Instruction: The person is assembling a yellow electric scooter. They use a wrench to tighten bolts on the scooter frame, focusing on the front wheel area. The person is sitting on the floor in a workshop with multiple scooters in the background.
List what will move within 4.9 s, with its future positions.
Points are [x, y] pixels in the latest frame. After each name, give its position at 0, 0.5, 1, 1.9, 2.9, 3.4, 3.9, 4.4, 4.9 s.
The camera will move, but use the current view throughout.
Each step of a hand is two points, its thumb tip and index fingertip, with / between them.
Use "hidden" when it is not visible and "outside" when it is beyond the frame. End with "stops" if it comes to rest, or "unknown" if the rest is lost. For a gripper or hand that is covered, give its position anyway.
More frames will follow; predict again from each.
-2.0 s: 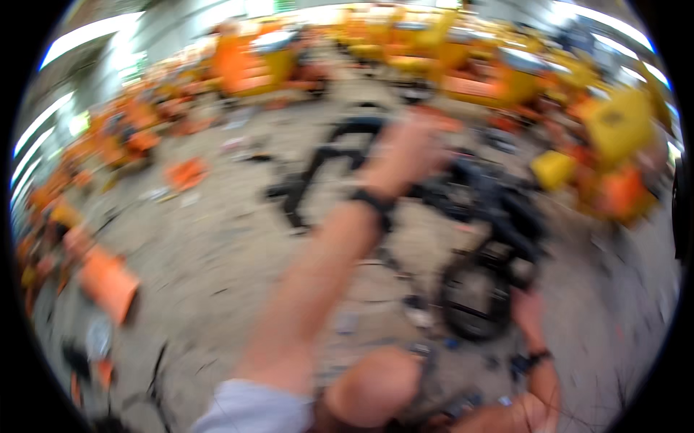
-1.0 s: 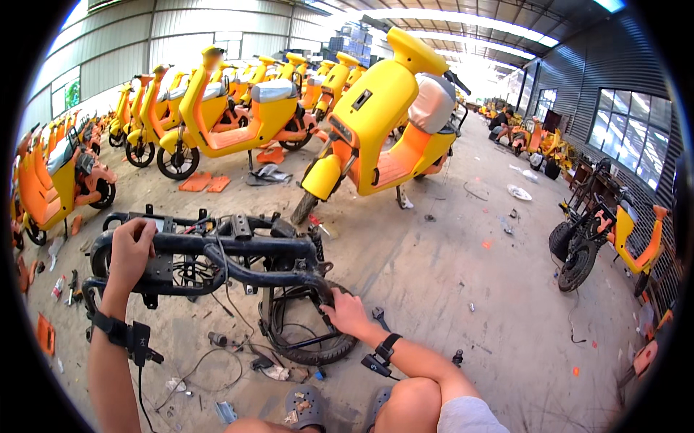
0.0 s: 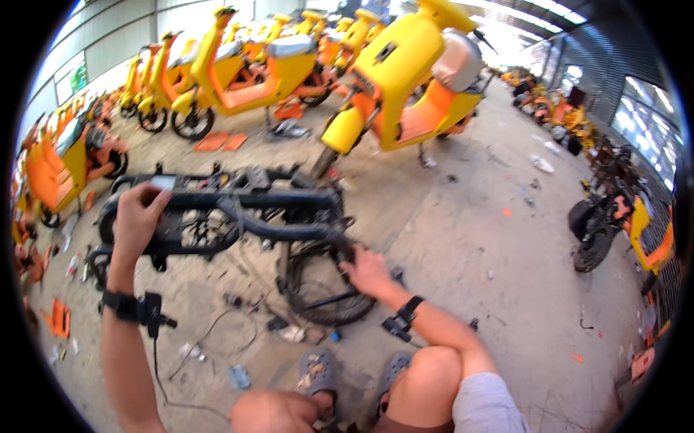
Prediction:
right hand: [344, 264]/[355, 248] [376, 261]/[378, 245] [446, 353]/[449, 350] [422, 347]/[427, 350] [467, 418]/[468, 423] [456, 398]/[458, 398] [436, 360]/[438, 359] [409, 303]/[414, 300] [405, 296]/[414, 293]

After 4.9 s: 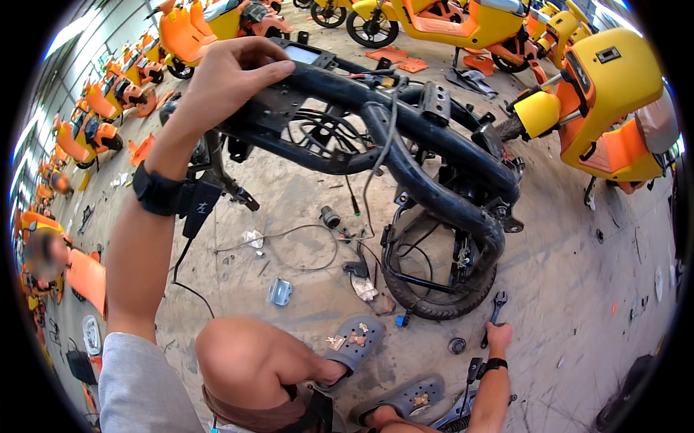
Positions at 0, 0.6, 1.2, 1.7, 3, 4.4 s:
small black adjustable wrench: [493, 318] [524, 335] [567, 431] [375, 411] [498, 329] [447, 374]
left hand: [288, 69]/[284, 64] [312, 74]/[310, 67] [335, 76]/[335, 71] [303, 119]/[295, 115] [488, 291]/[500, 292] [458, 321]/[461, 339]
right hand: [489, 324]/[498, 328] [521, 342]/[521, 344] [580, 417]/[567, 417] [421, 389]/[413, 385] [486, 331]/[483, 319] [440, 382]/[452, 362]

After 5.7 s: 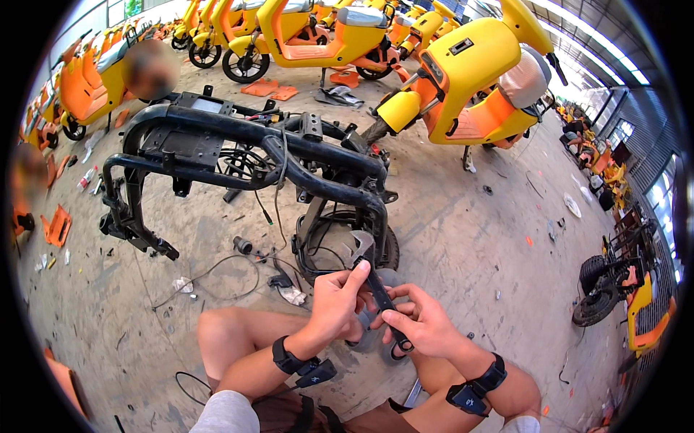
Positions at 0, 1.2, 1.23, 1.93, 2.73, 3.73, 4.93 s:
small black adjustable wrench: [380, 290] [375, 294] [374, 294] [379, 278] [373, 241] stops
left hand: [365, 262]/[378, 286] [359, 260]/[369, 283] [358, 261]/[369, 283] [367, 244]/[373, 270] [370, 210]/[372, 227] stops
right hand: [388, 313]/[385, 297] [382, 313]/[379, 300] [382, 313]/[379, 300] [383, 298]/[382, 287] [375, 256]/[375, 246] [371, 253]/[374, 243] [373, 262]/[379, 247]

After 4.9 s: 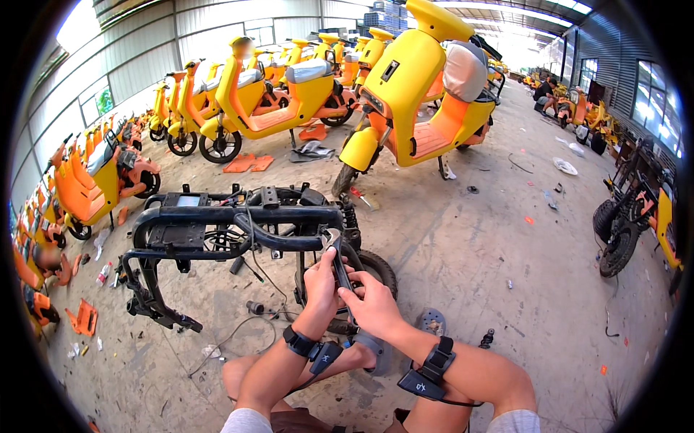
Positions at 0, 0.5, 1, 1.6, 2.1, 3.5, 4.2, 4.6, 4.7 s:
small black adjustable wrench: [340, 272] [339, 273] [339, 274] [336, 273] [336, 273] [334, 275] [342, 278] [321, 318] [319, 339]
left hand: [330, 249]/[342, 260] [328, 249]/[341, 261] [329, 248]/[340, 260] [326, 245]/[338, 259] [326, 246]/[337, 260] [324, 244]/[335, 259] [351, 272]/[354, 279] [326, 311]/[335, 315] [324, 329]/[333, 334]
right hand: [342, 291]/[348, 278] [341, 291]/[348, 277] [340, 290]/[345, 279] [336, 290]/[342, 275] [335, 291]/[343, 276] [333, 296]/[338, 304] [344, 302]/[345, 315] [353, 300]/[356, 316] [361, 279]/[360, 297]

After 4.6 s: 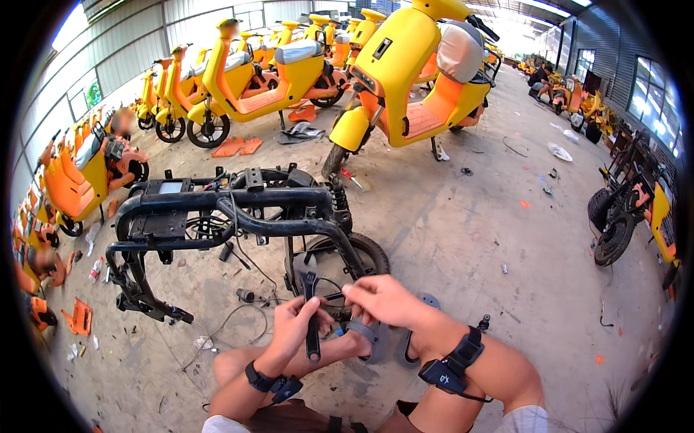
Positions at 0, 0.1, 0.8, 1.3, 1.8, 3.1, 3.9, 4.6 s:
small black adjustable wrench: [311, 307] [311, 329] [323, 350] [320, 349] [311, 350] [309, 348] stops
left hand: [316, 299]/[326, 304] [315, 318]/[324, 323] [325, 340]/[332, 346] [323, 340]/[330, 345] [315, 336]/[321, 340] [311, 335]/[316, 341] stops
right hand: [345, 288]/[349, 305] [352, 265]/[352, 284] [315, 213]/[328, 216] [322, 222]/[332, 219] [315, 209]/[326, 214] [314, 209]/[328, 215] [311, 216]/[323, 215] [310, 216]/[325, 217]

